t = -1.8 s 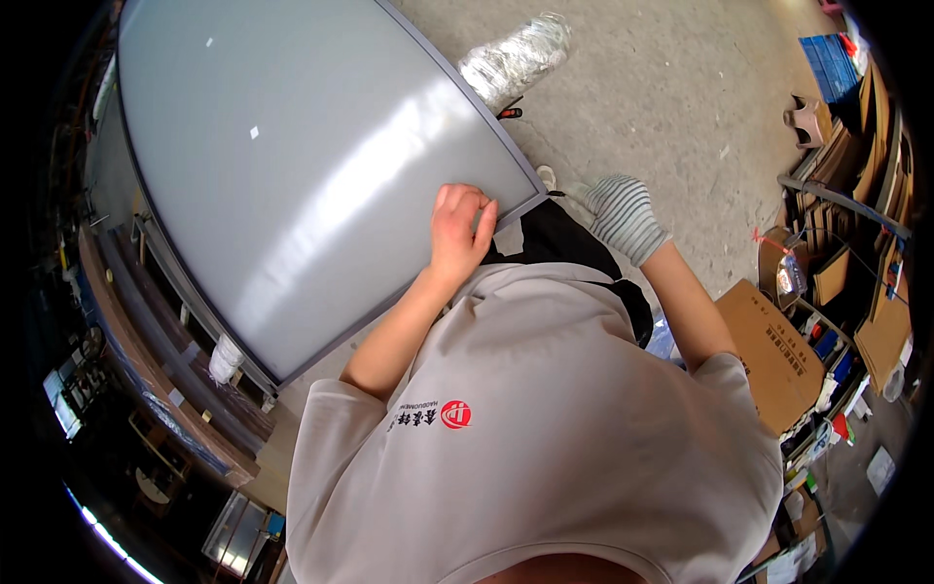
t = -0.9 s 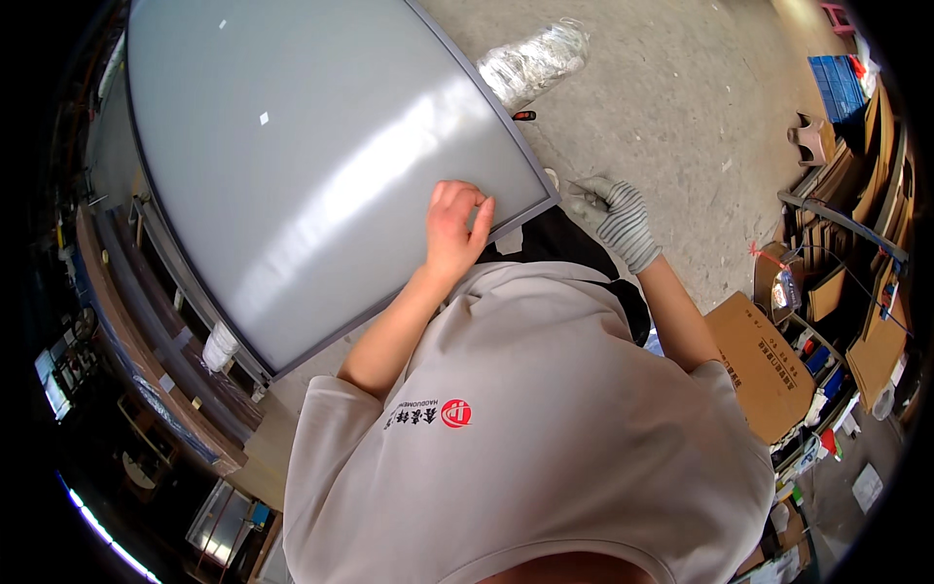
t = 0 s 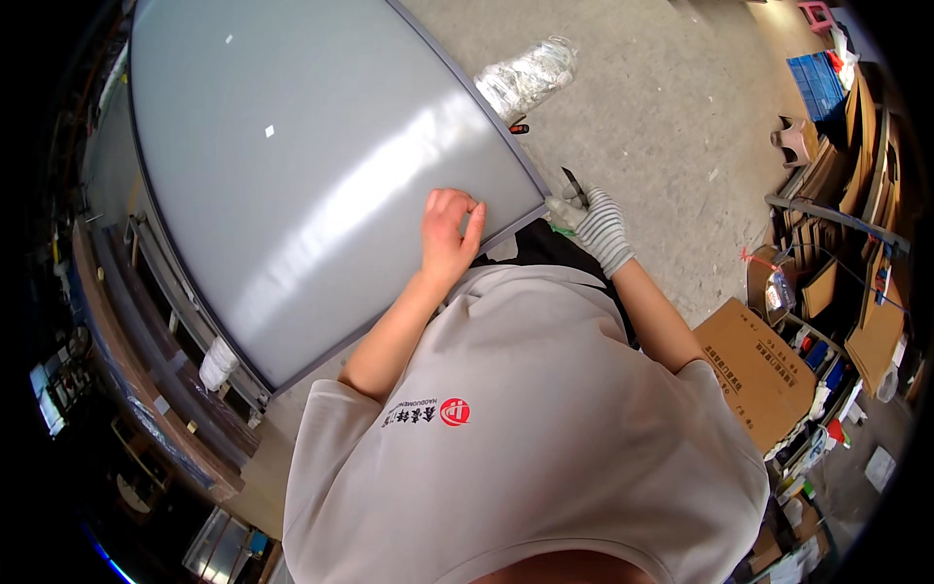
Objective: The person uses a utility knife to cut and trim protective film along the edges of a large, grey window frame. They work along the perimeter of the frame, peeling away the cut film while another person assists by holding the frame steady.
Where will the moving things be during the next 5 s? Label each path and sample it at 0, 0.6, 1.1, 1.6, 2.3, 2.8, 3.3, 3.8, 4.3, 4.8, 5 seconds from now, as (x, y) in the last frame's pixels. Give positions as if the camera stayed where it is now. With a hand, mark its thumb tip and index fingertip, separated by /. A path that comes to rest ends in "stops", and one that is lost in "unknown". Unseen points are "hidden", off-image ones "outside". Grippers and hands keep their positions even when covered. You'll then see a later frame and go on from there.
utility knife with green cord: (578, 191) (578, 203) (574, 206) (576, 206) (574, 208) (575, 204) (591, 187) (586, 192) (623, 169) (543, 197) (512, 193)
left hand: (481, 207)/(474, 212) (506, 215)/(502, 208) (498, 218)/(494, 213) stops
right hand: (556, 201)/(561, 196) (579, 209)/(575, 200) (580, 209)/(570, 198) (580, 210)/(573, 202) (576, 212)/(577, 204) (565, 215)/(563, 195) (592, 194)/(592, 182) (555, 191)/(574, 193) (613, 169)/(610, 172) (556, 200)/(539, 219) (545, 199)/(531, 223)

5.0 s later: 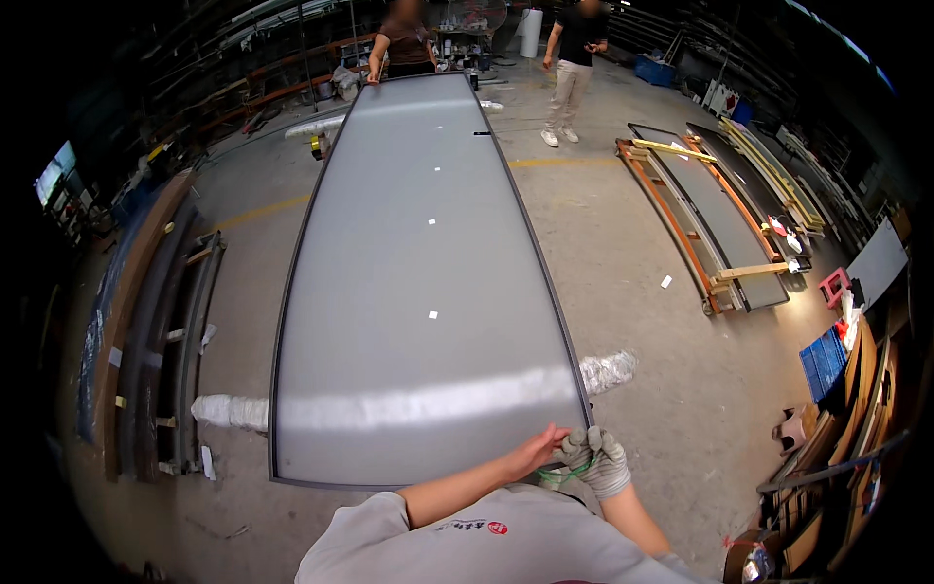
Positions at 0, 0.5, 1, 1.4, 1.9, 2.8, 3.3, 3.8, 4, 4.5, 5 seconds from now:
utility knife with green cord: (591, 428) (566, 427) (519, 460) (564, 443) (481, 479) (300, 363) (303, 375) (307, 463) (321, 454) (291, 424) (285, 410)
large grey window frame with frosted pane: (432, 269) (432, 269) (432, 269) (432, 269) (432, 269) (406, 282) (416, 275) (399, 285) (393, 294) (378, 339) (361, 353)
left hand: (555, 427)/(584, 438) (504, 457)/(512, 450) (498, 484)/(506, 476) (523, 474)/(533, 467) (477, 508)/(484, 500) (238, 538)/(246, 536) (193, 475)/(199, 476) (219, 400)/(226, 400) (230, 362)/(238, 357) (308, 294)/(304, 300) (300, 298)/(298, 305)
right hand: (608, 436)/(596, 448) (568, 427)/(556, 437) (521, 455)/(518, 469) (562, 440)/(560, 450) (483, 477)/(480, 485) (296, 360)/(295, 367) (300, 368)/(301, 374) (309, 459)/(302, 470) (315, 456)/(317, 462) (290, 435)/(298, 427) (283, 419)/(288, 406)

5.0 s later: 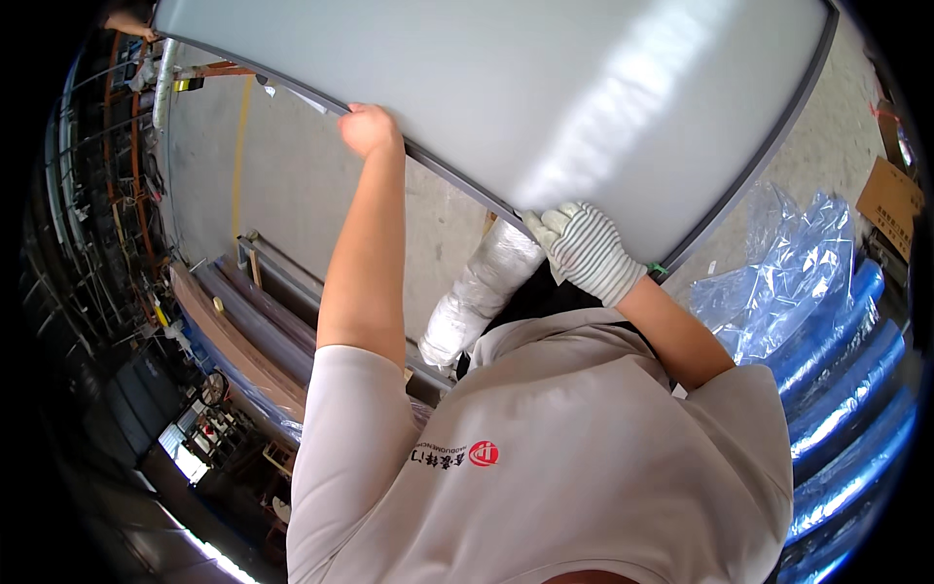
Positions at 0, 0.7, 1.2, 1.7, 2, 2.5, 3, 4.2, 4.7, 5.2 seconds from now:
utility knife with green cord: (530, 218) (529, 198) (520, 200) (524, 195) (538, 208) (627, 204) (543, 203) (514, 195) (512, 194) (527, 204)
large grey window frame with frosted pane: (489, 66) (492, 66) (497, 69) (494, 67) (504, 70) (504, 36) (501, 46) (496, 47) (495, 40) (496, 50)
right hand: (543, 230)/(525, 209) (552, 223)/(531, 190) (552, 242)/(528, 191) (550, 235)/(531, 189) (553, 230)/(543, 199) (633, 212)/(627, 196) (566, 210)/(559, 194) (533, 198)/(522, 187) (531, 197)/(524, 188) (537, 203)/(532, 192)

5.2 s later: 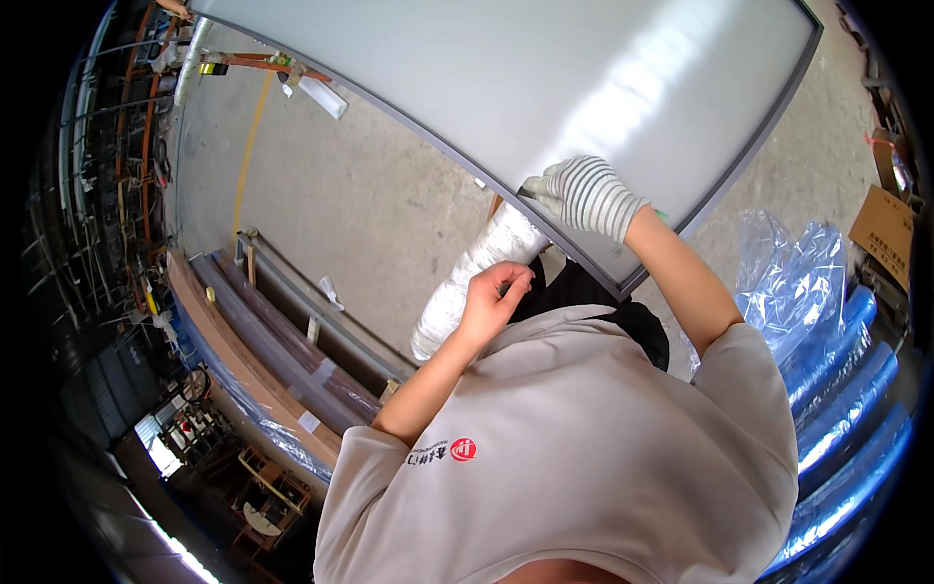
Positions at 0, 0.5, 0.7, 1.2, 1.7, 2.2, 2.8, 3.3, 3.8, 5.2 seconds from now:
utility knife with green cord: (530, 194) (517, 178) (569, 218) (591, 210) (619, 273) (621, 276) (620, 276) (627, 271) (624, 226) (580, 173)
large grey window frame with frosted pane: (511, 61) (513, 60) (511, 67) (539, 83) (559, 89) (548, 97) (558, 122) (572, 126) (399, 66) (333, 10)
left hand: (526, 278)/(529, 279) (525, 276)/(527, 278) (505, 256)/(506, 256) (572, 288)/(587, 282) (545, 280)/(553, 275) (552, 289)/(555, 283) (552, 301)/(555, 296) (542, 317)/(546, 312) (470, 354)/(473, 345) (342, 328)/(347, 324)
right hand: (539, 192)/(534, 185) (543, 181)/(523, 174) (579, 207)/(562, 205) (603, 214)/(601, 199) (627, 262)/(621, 260) (632, 264)/(627, 265) (629, 269)/(627, 271) (636, 261)/(636, 260) (625, 228)/(635, 230) (569, 164)/(578, 156)

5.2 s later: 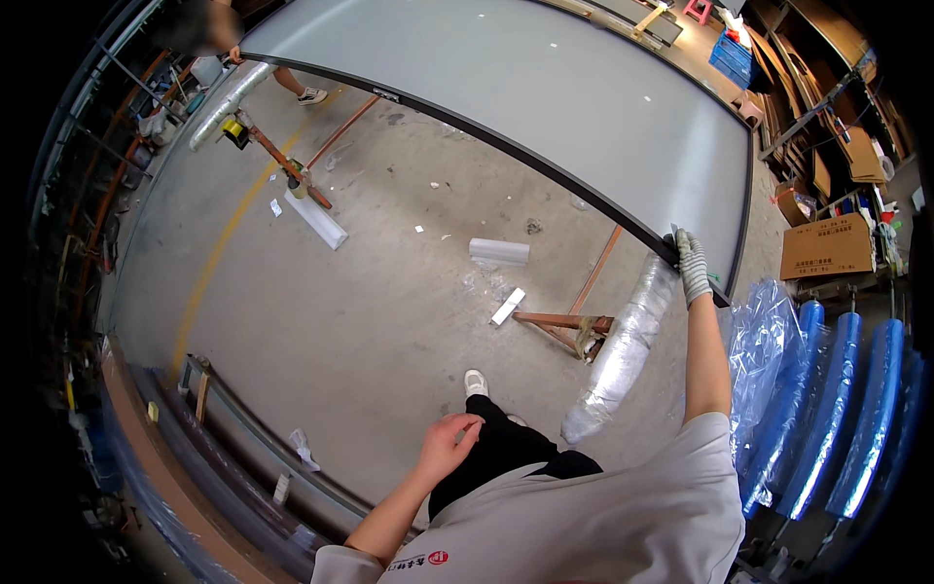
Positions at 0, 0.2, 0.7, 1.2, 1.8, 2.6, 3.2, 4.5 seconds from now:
utility knife with green cord: (674, 238) (558, 276) (508, 312) (466, 219) (408, 193) (423, 111) (384, 96) (395, 104)
large grey window frame with frosted pane: (547, 88) (537, 92) (537, 92) (537, 92) (537, 92) (434, 41) (401, 41) (412, 64)
left hand: (475, 425)/(478, 421) (449, 374)/(450, 370) (527, 310)/(523, 298) (430, 220)/(430, 216) (390, 188)/(386, 194) (370, 119)/(371, 123) (357, 95)/(352, 109) (357, 99)/(350, 113)
right hand: (673, 230)/(665, 231) (571, 268)/(574, 270) (488, 304)/(489, 290) (423, 248)/(428, 236) (383, 217)/(387, 212) (433, 112)/(429, 108) (393, 96)/(393, 93) (410, 106)/(398, 102)

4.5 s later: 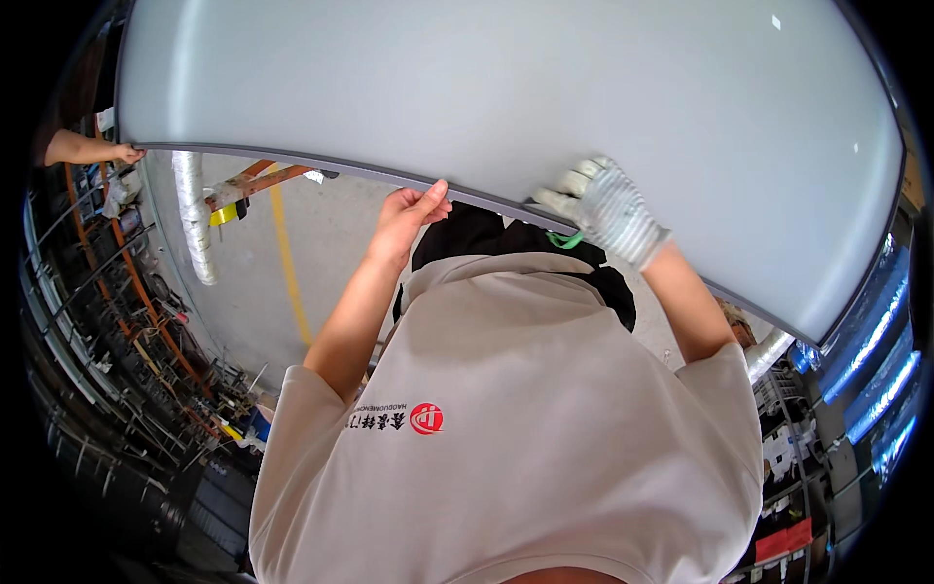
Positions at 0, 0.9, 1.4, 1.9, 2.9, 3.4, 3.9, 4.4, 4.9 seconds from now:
utility knife with green cord: (540, 203) (527, 193) (576, 196) (621, 189) (453, 167) (475, 130) (394, 123) (330, 113) (308, 139)
large grey window frame with frosted pane: (525, 80) (514, 75) (515, 54) outside outside outside outside outside (268, 5)
left hand: (439, 181)/(439, 201) (444, 180)/(445, 201) (450, 179)/(451, 198) (466, 170)/(475, 190) (391, 217)/(402, 223) (262, 181)/(227, 139) (281, 166)/(289, 155) (246, 167)/(252, 162) (189, 135)/(185, 131)
right hand: (574, 209)/(542, 194) (551, 204)/(539, 189) (594, 204)/(589, 194) (626, 187)/(625, 190) (458, 163)/(464, 163) (473, 105)/(480, 111) (388, 116)/(398, 120) (324, 111)/(342, 116) (312, 136)/(318, 131)

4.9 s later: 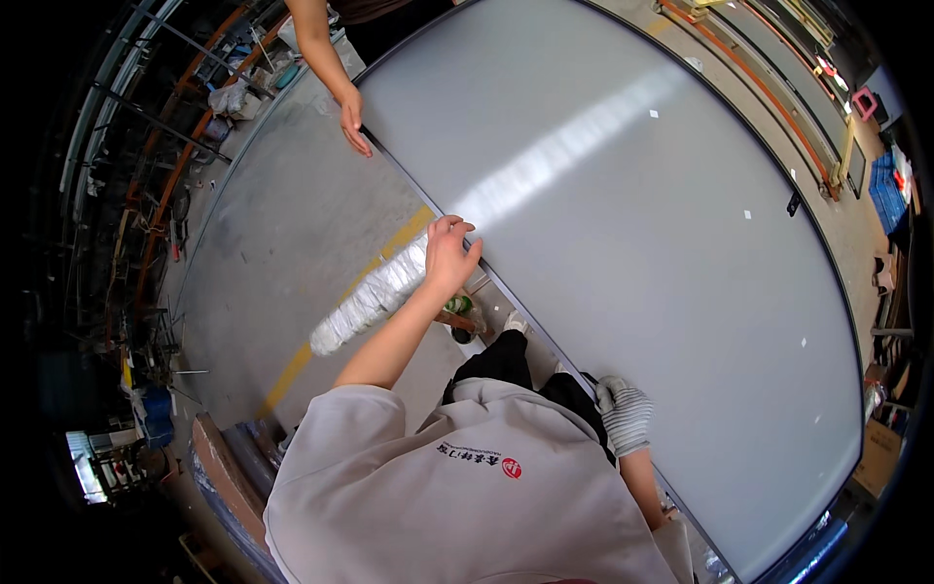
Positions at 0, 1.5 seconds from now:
utility knife with green cord: (593, 381) (587, 331)
large grey window frame with frosted pane: (671, 277) (646, 232)
left hand: (475, 242)/(469, 229) (512, 310)/(520, 302)
right hand: (602, 386)/(605, 383) (580, 336)/(587, 343)

